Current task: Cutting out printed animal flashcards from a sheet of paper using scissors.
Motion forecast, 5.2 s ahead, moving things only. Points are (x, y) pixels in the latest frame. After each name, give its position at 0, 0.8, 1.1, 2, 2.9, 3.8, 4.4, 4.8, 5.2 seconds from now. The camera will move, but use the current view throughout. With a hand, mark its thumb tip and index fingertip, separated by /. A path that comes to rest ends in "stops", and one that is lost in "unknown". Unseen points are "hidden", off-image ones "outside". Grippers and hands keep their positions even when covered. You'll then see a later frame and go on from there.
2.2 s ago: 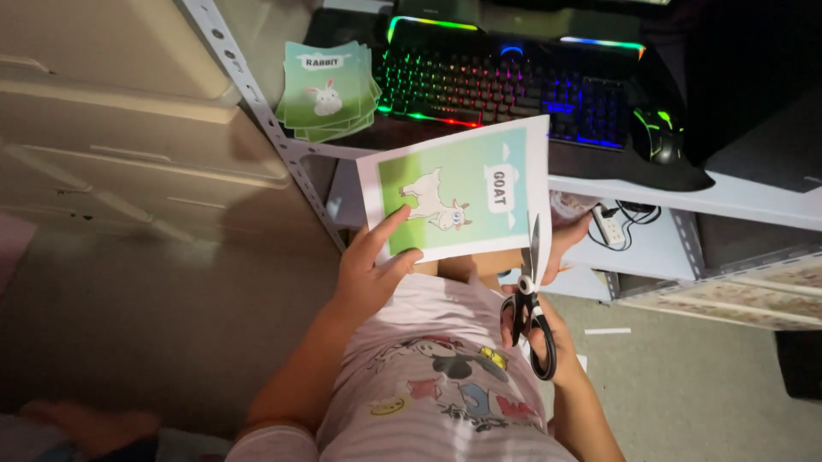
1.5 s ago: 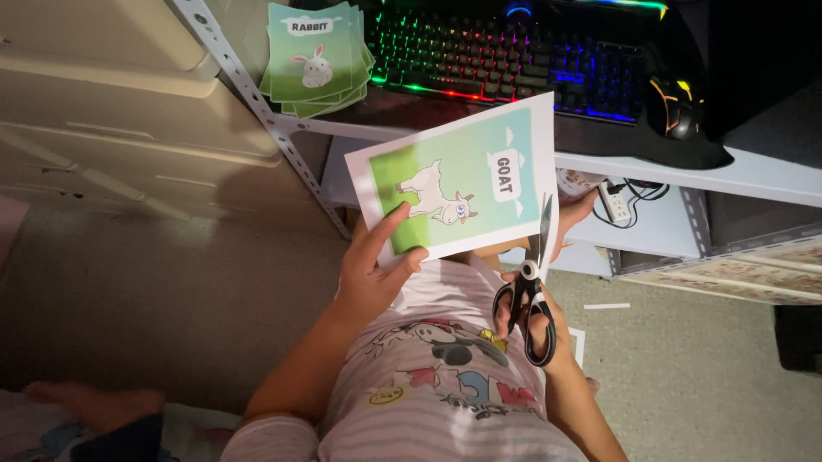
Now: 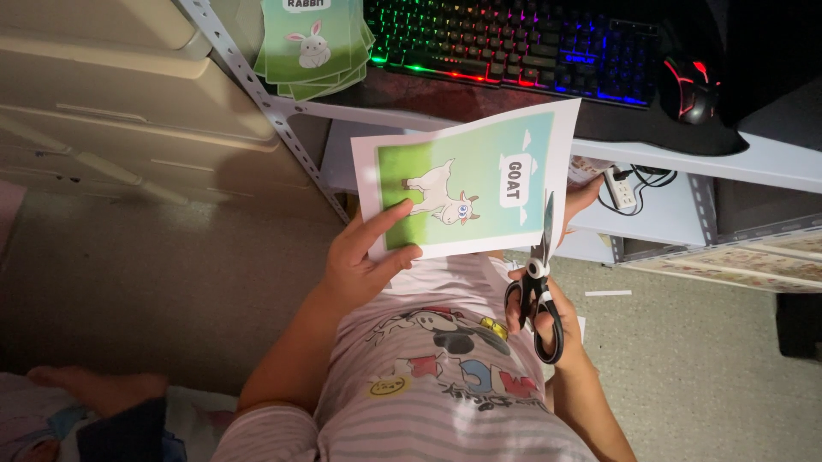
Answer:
goat flashcard sheet: (464, 185) (465, 189) (466, 191) (475, 210) (475, 229) (487, 242) (494, 253) (472, 256) (469, 235)
black-handled scissors: (537, 276) (536, 277) (537, 278) (542, 285) (547, 297) (557, 298) (569, 298) (553, 295) (555, 276)
left hand: (416, 253)/(406, 209) (413, 253)/(405, 211) (414, 252)/(406, 210) (417, 273)/(412, 232) (418, 287)/(413, 243) (428, 297)/(426, 254) (430, 303)/(430, 258) (417, 308)/(418, 258) (415, 281)/(417, 235)
right hand: (549, 323)/(511, 272) (544, 319)/(512, 277) (541, 319)/(511, 279) (530, 314)/(518, 278) (530, 320)/(515, 302) (538, 313)/(529, 307) (546, 315)/(535, 305) (536, 318)/(537, 296) (539, 296)/(533, 283)

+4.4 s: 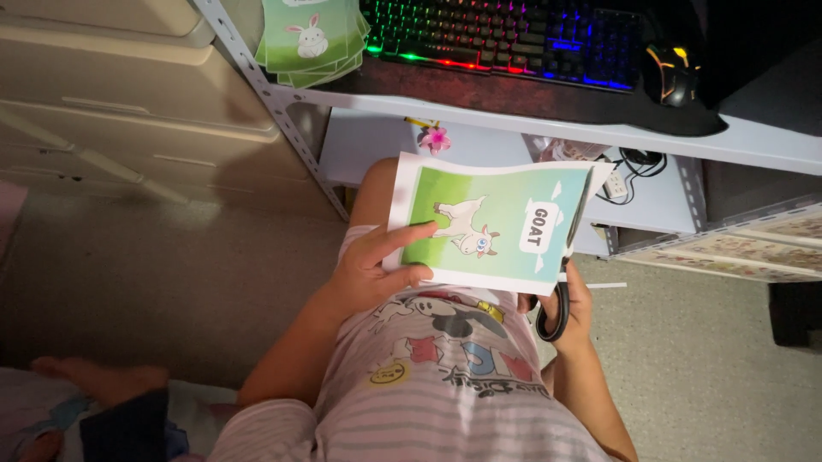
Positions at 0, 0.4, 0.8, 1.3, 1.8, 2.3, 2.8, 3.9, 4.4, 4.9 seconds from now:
goat flashcard sheet: (488, 225) (467, 231) (465, 212) (540, 137) (522, 119) (500, 94) (493, 134) (494, 133) (493, 123) (494, 113)
black-handled scissors: (561, 269) (546, 272) (548, 254) (575, 201) (568, 211) (583, 178) (579, 188) (579, 180) (571, 179) (570, 186)
left hand: (428, 275)/(427, 230) (416, 282)/(416, 234) (413, 257)/(415, 213) (490, 233)/(500, 212) (509, 182)/(507, 155) (493, 189)/(419, 119) (508, 216)/(493, 175) (501, 209)/(491, 169) (491, 189)/(484, 154) (484, 178)/(482, 138)
right hand: (539, 285)/(529, 278) (530, 294)/(531, 274) (534, 273)/(528, 262) (549, 211)/(550, 198) (545, 234)/(543, 205) (563, 216)/(538, 198) (564, 220)/(561, 168) (574, 217)/(546, 177) (568, 212)/(536, 193) (574, 223)/(537, 182)

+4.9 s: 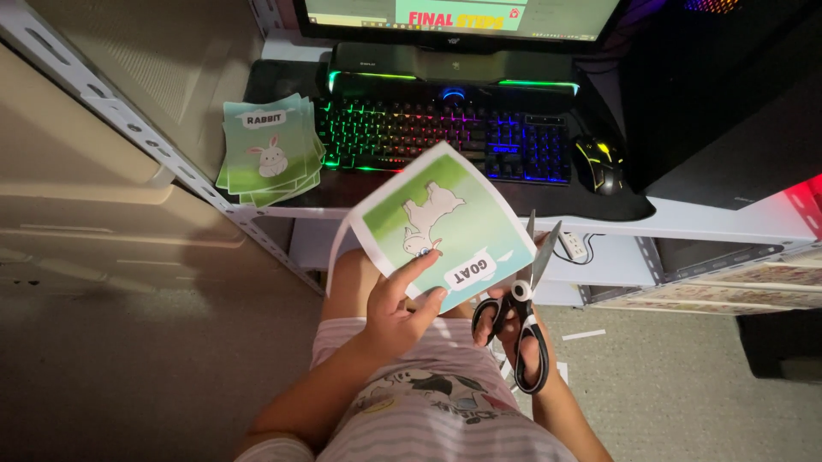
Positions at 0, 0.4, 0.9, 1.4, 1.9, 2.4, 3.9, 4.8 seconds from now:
goat flashcard sheet: (443, 231) (444, 236) (448, 243) (447, 242) (432, 218) (441, 209) (445, 203) (451, 207)
black-handled scissors: (521, 299) (521, 297) (522, 296) (522, 296) (517, 303) (515, 313) (508, 316) (509, 316)
left hand: (441, 291)/(434, 256) (443, 295)/(434, 257) (446, 297)/(434, 260) (445, 296)/(432, 261) (429, 285)/(407, 229) (414, 277)/(408, 201) (411, 263)/(416, 186) (413, 272)/(423, 194)
right hand: (529, 341)/(491, 292) (528, 338)/(490, 293) (534, 341)/(493, 296) (533, 340)/(492, 295) (527, 343)/(488, 300) (525, 352)/(488, 311) (512, 355)/(484, 318) (510, 351)/(484, 316)

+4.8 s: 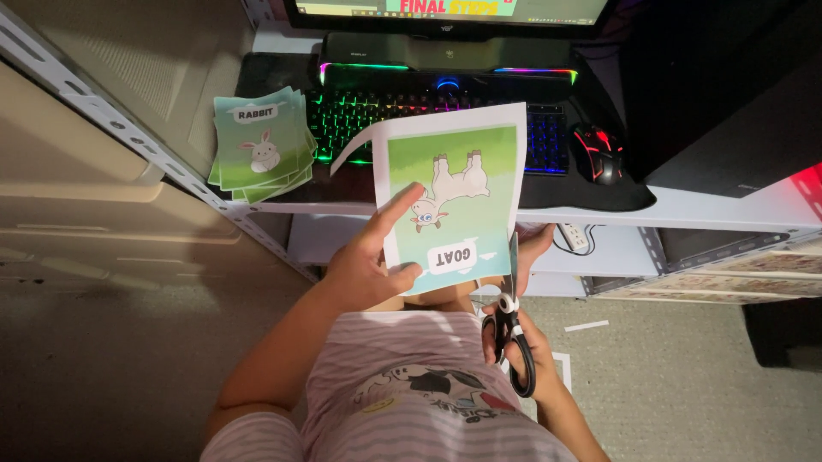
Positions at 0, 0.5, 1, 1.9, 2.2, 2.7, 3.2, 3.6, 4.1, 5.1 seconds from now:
goat flashcard sheet: (448, 201) (455, 210) (456, 216) (464, 230) (460, 228) (472, 246) (473, 252) (477, 257) (481, 266) (481, 271)
black-handled scissors: (509, 311) (511, 310) (512, 308) (519, 312) (516, 308) (524, 314) (526, 314) (530, 308) (534, 305) (535, 300)
left hand: (411, 268)/(419, 188) (407, 275)/(424, 193) (409, 281)/(428, 199) (414, 289)/(436, 211) (423, 277)/(436, 211) (437, 285)/(448, 234) (437, 290)/(449, 236) (438, 294)/(455, 241) (442, 301)/(459, 250) (443, 302)/(460, 254)
right hand: (509, 347)/(484, 311) (502, 341)/(486, 307) (502, 338)/(488, 306) (504, 336)/(492, 303) (500, 334)/(491, 320) (504, 331)/(499, 302) (505, 336)/(502, 304) (512, 338)/(510, 293) (507, 330)/(514, 285) (512, 324)/(517, 287)

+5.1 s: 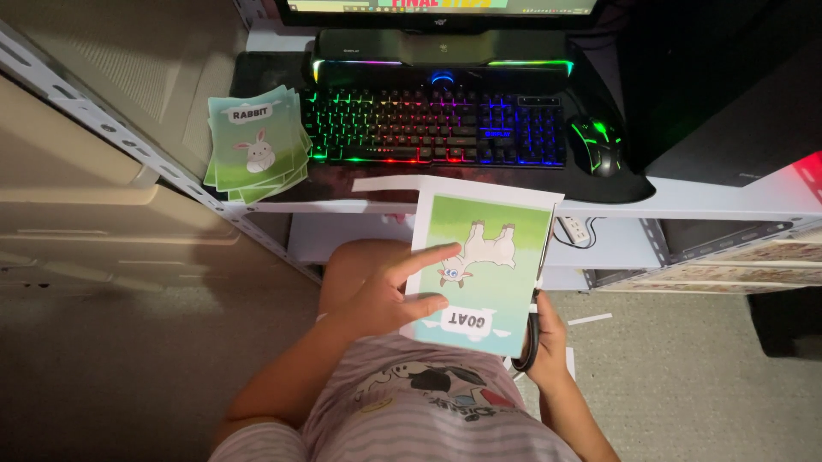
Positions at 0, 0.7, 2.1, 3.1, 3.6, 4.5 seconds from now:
goat flashcard sheet: (478, 267) (446, 241) (446, 239) (458, 239) stops
black-handled scissors: (534, 295) (526, 294) (588, 265) (535, 287) stops
left hand: (440, 299)/(456, 250) (402, 271)/(420, 208) (410, 255)/(417, 231) (429, 276)/(413, 252) (429, 276)/(415, 250) (430, 284)/(415, 259)
right hand: (511, 319)/(517, 282) (521, 329)/(502, 293) (540, 279)/(567, 251) (525, 321)/(508, 274) (530, 323)/(512, 290) (532, 319)/(510, 297)

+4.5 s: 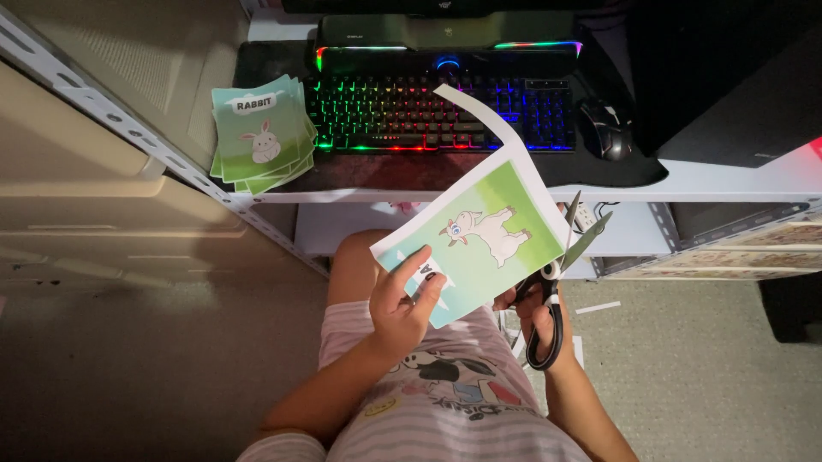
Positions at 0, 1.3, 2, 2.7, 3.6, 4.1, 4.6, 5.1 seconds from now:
goat flashcard sheet: (471, 236) (464, 223) (465, 217) (463, 215) (461, 218) (467, 230) (470, 237) (473, 247)
black-handled scissors: (550, 278) (541, 287) (534, 294) (533, 295) (531, 295) (535, 297) (538, 295) (543, 292)
left hand: (441, 277)/(425, 252) (432, 258)/(421, 227) (417, 237)/(420, 203) (416, 236)/(418, 203) (415, 237)/(416, 207) (418, 246)/(423, 216) (423, 255)/(428, 223) (425, 260)/(430, 232)
right hand: (544, 311)/(521, 289) (539, 321)/(513, 277) (533, 329)/(508, 287) (532, 328)/(506, 292) (523, 327)/(507, 298) (527, 327)/(506, 296) (526, 325)/(510, 297) (529, 320)/(513, 285)

